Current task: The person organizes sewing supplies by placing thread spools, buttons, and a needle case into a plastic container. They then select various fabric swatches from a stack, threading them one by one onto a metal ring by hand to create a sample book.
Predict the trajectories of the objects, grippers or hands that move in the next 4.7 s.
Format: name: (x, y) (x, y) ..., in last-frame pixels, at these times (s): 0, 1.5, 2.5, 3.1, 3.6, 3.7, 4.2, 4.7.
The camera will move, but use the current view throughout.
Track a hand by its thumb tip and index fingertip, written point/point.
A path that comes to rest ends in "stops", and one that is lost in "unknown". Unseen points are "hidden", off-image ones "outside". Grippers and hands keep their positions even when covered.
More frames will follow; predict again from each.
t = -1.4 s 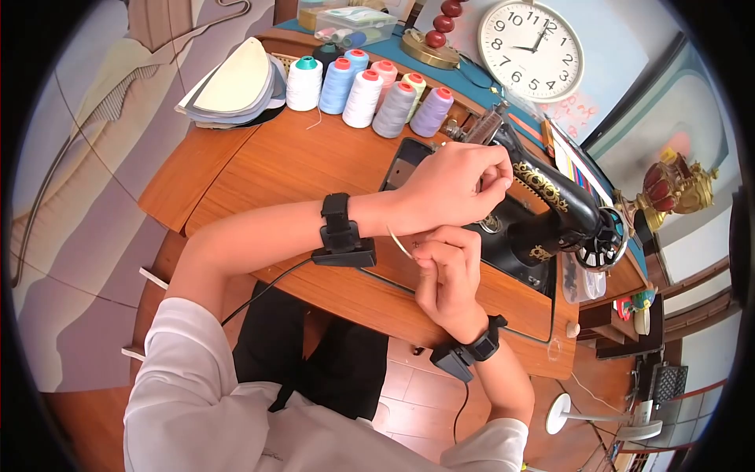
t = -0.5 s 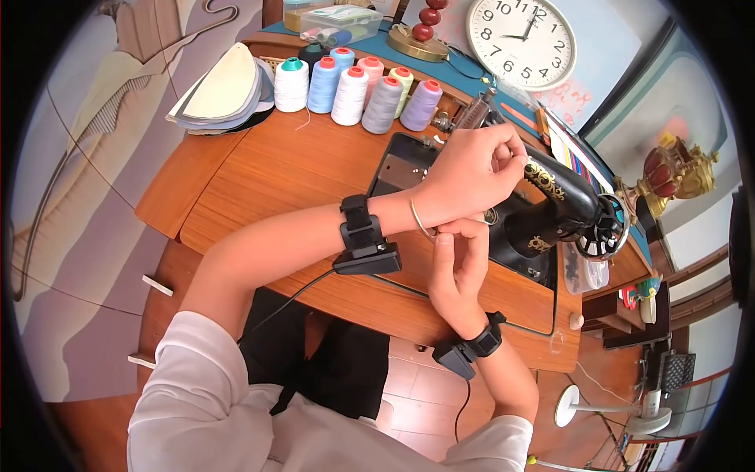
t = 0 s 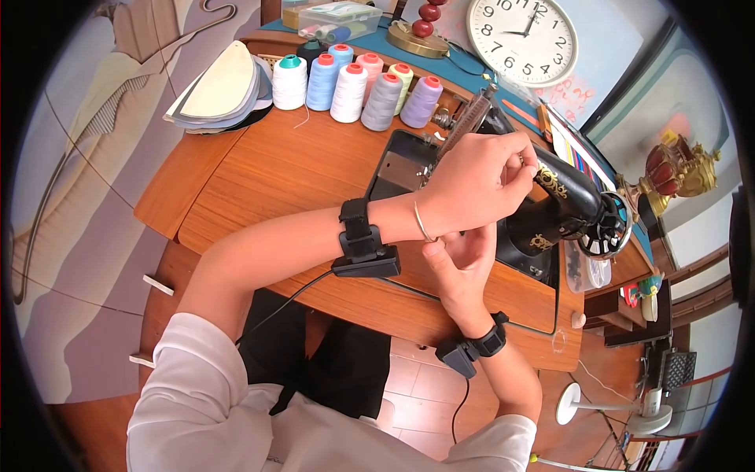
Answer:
hinged metal ring: (421, 223) (450, 231) (445, 237) (444, 239) (445, 238) (446, 235) (445, 232) (443, 229)
left hand: (529, 171)/(525, 170) (527, 206)/(524, 202) (519, 229)/(524, 223) (521, 225)/(529, 220) (523, 221)/(529, 214) (521, 221)/(528, 212) (509, 220)/(511, 216) (514, 215)/(517, 211)
right hand: (426, 242)/(477, 186) (441, 242)/(415, 198) (459, 271)/(415, 200) (460, 264)/(416, 200) (465, 265)/(409, 206) (468, 263)/(409, 205) (466, 253)/(411, 204) (459, 245)/(422, 202)

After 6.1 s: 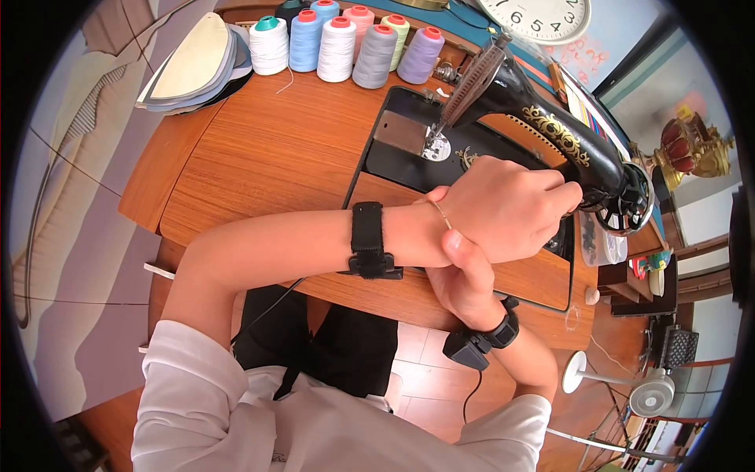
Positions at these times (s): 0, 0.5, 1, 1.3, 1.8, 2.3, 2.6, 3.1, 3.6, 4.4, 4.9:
hinged metal ring: (442, 215) (444, 219) (444, 220) (444, 220) (448, 216) (461, 238) (448, 234) (446, 184) (499, 173) (471, 164) (475, 159)
right hand: (455, 234)/(435, 184) (450, 245)/(442, 181) (447, 245)/(445, 184) (447, 245)/(442, 186) (459, 247)/(439, 168) (456, 262)/(427, 179) (455, 259)/(448, 167) (429, 195)/(443, 166) (466, 169)/(472, 152) (451, 177)/(472, 147) (475, 164)/(478, 166)

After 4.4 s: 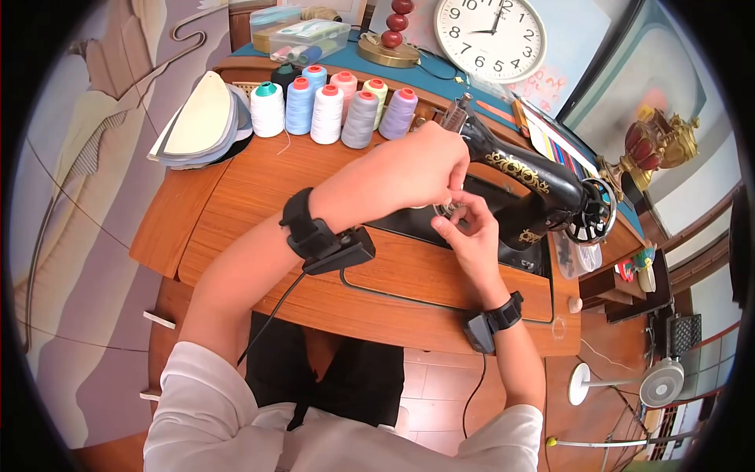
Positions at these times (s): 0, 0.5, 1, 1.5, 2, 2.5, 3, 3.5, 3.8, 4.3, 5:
hinged metal ring: (447, 209) (450, 203) (461, 210) (467, 208) (464, 205) stops
white thread cone with teal core: (268, 110) (268, 110) (268, 110) (268, 110) (268, 110) (268, 110) (268, 110) (268, 110) (255, 114) (249, 142) hidden
white thread cone with red core: (327, 116) (327, 116) (327, 116) (327, 116) (327, 116) (327, 116) (327, 116) (326, 121) (327, 127) (327, 143) (327, 149)
black thread cone: (285, 77) (285, 77) (285, 77) (285, 77) (285, 77) hidden hidden hidden hidden (284, 99) hidden
light blue thread cone: (314, 78) (314, 78) (314, 78) (314, 78) (314, 78) (314, 78) hidden hidden hidden (317, 105) hidden
left hand: (443, 193)/(445, 183) (430, 202)/(433, 190) (427, 239)/(434, 220) (435, 241)/(441, 226) (345, 130)/(345, 121) (313, 72)/(300, 45) (351, 95)/(334, 69) (339, 111)/(330, 84) (338, 124)/(322, 102) (332, 173)/(330, 123) (410, 100)/(405, 67)
right hand: (432, 221)/(447, 194) (451, 208)/(454, 208) (466, 214)/(469, 210) (471, 213)/(473, 208) (477, 209)/(474, 206) (477, 206)/(474, 204) (474, 207)/(471, 205) stops

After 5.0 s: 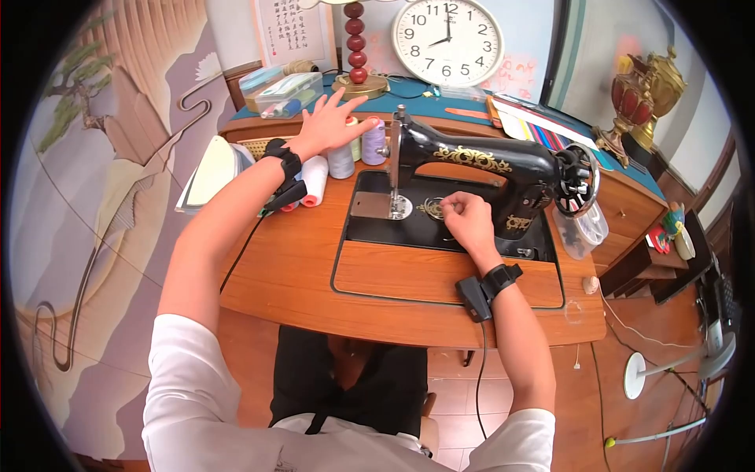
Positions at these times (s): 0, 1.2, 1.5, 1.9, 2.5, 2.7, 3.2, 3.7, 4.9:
lavender thread cone: (374, 143) (375, 178) (377, 180) stops
pale yellow-green thread cone: (355, 144) (366, 150) (372, 152) (365, 161) stops
clear rectangular lidded box: (289, 96) (289, 96) (289, 96) (289, 96) (289, 96) (289, 96) (296, 91) (268, 117) (349, 255)
small dark blue thread spool: hidden hidden hidden hidden hidden hidden (288, 109) (248, 158) (331, 278)
left hand: (369, 126)/(361, 98) (358, 192)/(368, 166) (355, 198)/(371, 173) (297, 187)/(306, 152) (292, 202)/(291, 165) (283, 162)/(287, 129) (293, 99)/(261, 88) (231, 147)/(225, 139) (315, 296)/(298, 203)
right hand: (446, 204)/(447, 203) (448, 205)/(447, 204) (446, 206)/(446, 205) (447, 206)/(447, 204) (446, 203)/(446, 204) (447, 204)/(446, 204) (454, 198)/(452, 200) (430, 203)/(426, 205) (398, 231)/(411, 210)

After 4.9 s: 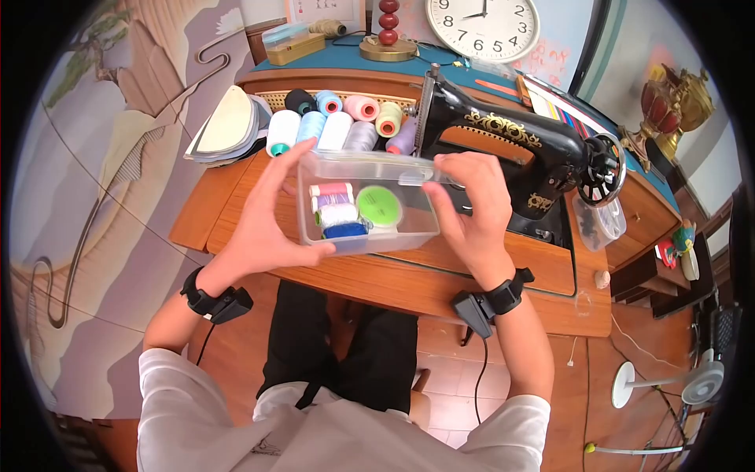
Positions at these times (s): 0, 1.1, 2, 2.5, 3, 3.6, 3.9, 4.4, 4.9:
clear rectangular lidded box: (368, 206) (343, 190) (264, 89) (292, 44) (301, 30) (319, 48) (318, 47) (312, 54) (312, 54)
small pink thread spool: (332, 190) hidden (370, 204) stops
small white thread spool: (337, 215) hidden (391, 230) (390, 227) (389, 228) (392, 223) (392, 236) stops
small purple thread spool: (333, 202) hidden hidden hidden hidden hidden (409, 246) (410, 238) (410, 238)
round green and white needle case: (380, 206) (344, 189) (353, 202) stops
left hand: (326, 249)/(318, 146) (299, 224)/(361, 245) (246, 128)/(189, 60) (302, 47)/(244, 35) (305, 43)/(274, 4) (323, 54)/(285, 44) (318, 60)/(276, 39) (314, 143)/(328, 154) (306, 116)/(306, 138)
right hand: (424, 186)/(442, 164) (365, 260)/(357, 227) (368, 252)/(374, 186) (377, 235)/(385, 192) (382, 232)/(387, 193) (382, 223)/(389, 198) (402, 202)/(402, 186) (672, 217)/(662, 214) (589, 214)/(618, 199)

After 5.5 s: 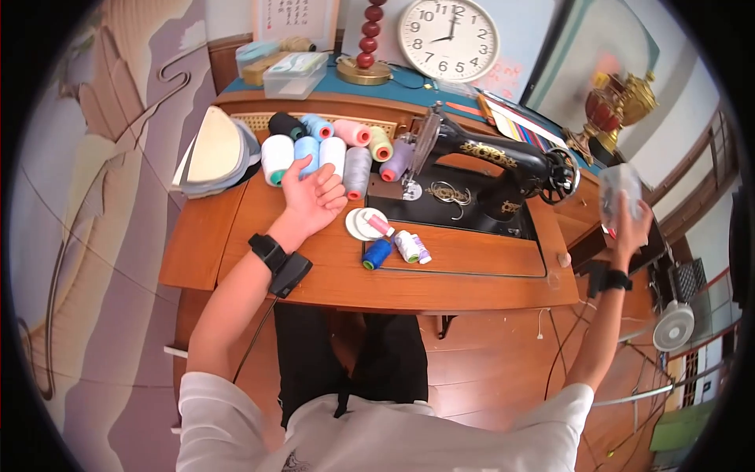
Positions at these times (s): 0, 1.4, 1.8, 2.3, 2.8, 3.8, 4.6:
clear oval sewing container: (619, 198) (363, 182) (364, 182) (363, 182) (379, 197) (384, 205) (386, 208)
white oval insert tray: hidden (352, 163) (356, 166) (357, 164) (381, 178) (382, 188) (391, 174)
left hand: (309, 154)/(313, 183) (356, 183)/(354, 142) (355, 186)/(355, 144) (351, 182)/(352, 137) (354, 199)/(362, 149) (365, 221)/(372, 156) (366, 217)/(374, 156)
right hand: (624, 194)/(638, 200) (380, 191)/(360, 166) (385, 192)/(373, 176) (382, 178)/(376, 167) (415, 138)/(417, 127) (395, 185)/(402, 185) (406, 172)/(412, 171)

